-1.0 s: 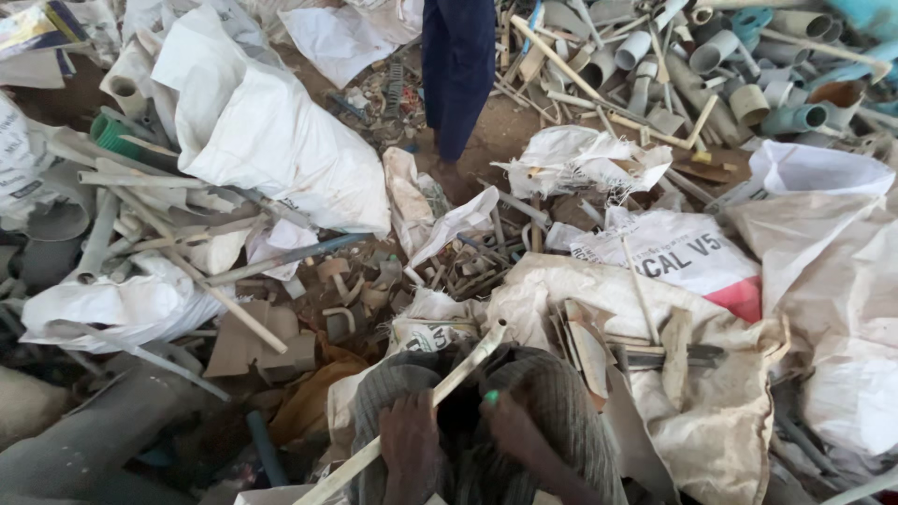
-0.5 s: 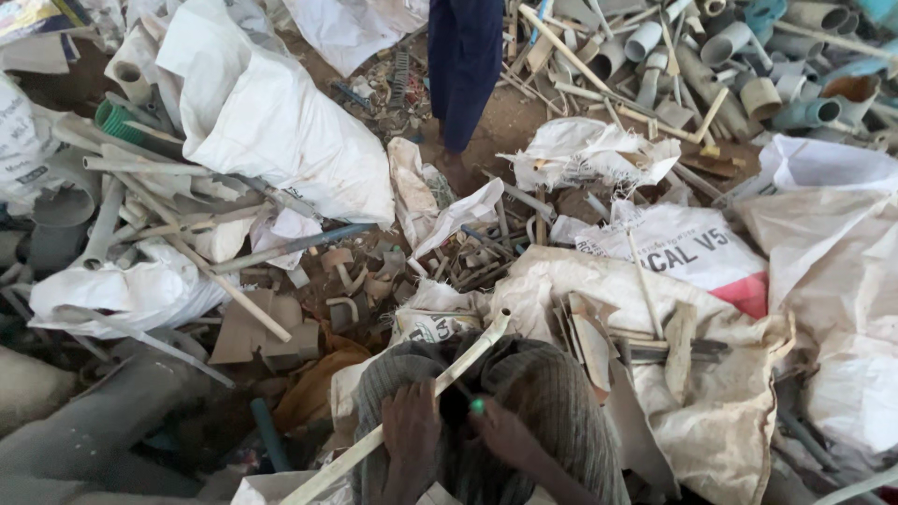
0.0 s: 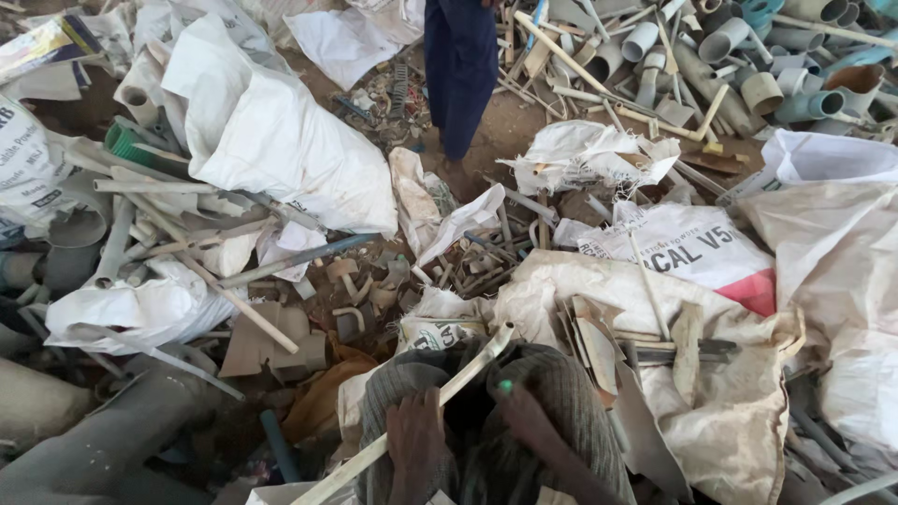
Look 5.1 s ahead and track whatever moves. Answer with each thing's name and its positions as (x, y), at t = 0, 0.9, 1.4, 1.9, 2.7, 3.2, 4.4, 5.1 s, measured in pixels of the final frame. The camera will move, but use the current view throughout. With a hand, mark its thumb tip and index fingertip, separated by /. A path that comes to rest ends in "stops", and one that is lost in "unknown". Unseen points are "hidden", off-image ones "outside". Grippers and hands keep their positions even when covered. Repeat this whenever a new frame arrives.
cream PVC pipe with elbow ends: (404, 425) (407, 427) (406, 419) (418, 399) (395, 383) (411, 356) (577, 348) (591, 361)
knife with green handle: (502, 382) (491, 393) (466, 410) (474, 396) (487, 366) (591, 358) (595, 400) (641, 393)
left hand: (439, 405)/(433, 392) (435, 405)/(429, 393) (434, 402)/(430, 392) (434, 396)/(427, 384) (413, 383)/(405, 362) (438, 362)/(440, 341) (542, 386)/(539, 351) (560, 408)/(550, 406)
right hand: (488, 403)/(490, 403) (481, 410)/(486, 407) (474, 423)/(478, 415) (469, 412)/(472, 407) (482, 402)/(480, 381) (567, 386)/(560, 370) (549, 441)/(556, 416) (600, 435)/(601, 427)

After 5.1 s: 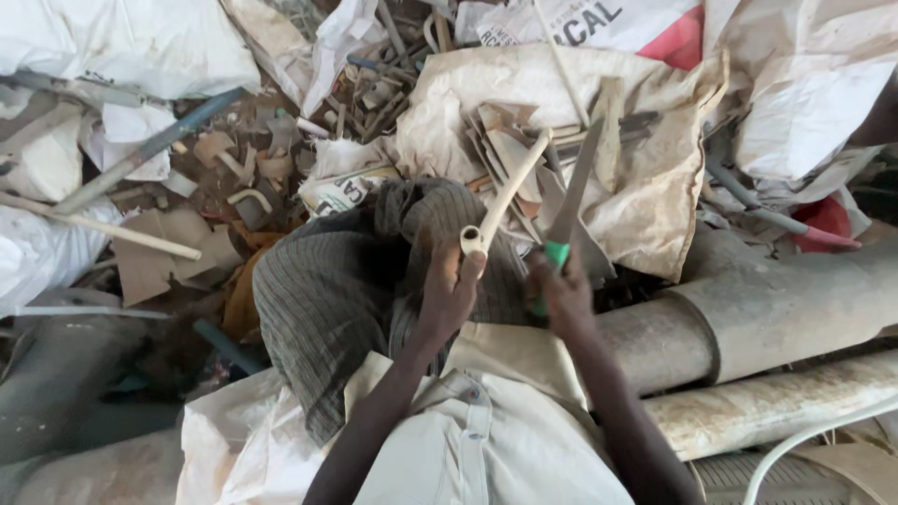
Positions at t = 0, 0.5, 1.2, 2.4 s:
cream PVC pipe with elbow ends: (505, 195) (508, 189) (509, 192) (497, 151)
knife with green handle: (571, 208) (515, 278) (548, 207) (540, 177)
left hand: (480, 256)/(474, 255) (488, 248)/(473, 223) (489, 267)/(483, 254) (476, 204)/(463, 199)
right hand: (535, 263)/(536, 254) (518, 297)/(514, 264) (529, 240)/(529, 215) (538, 203)/(541, 202)

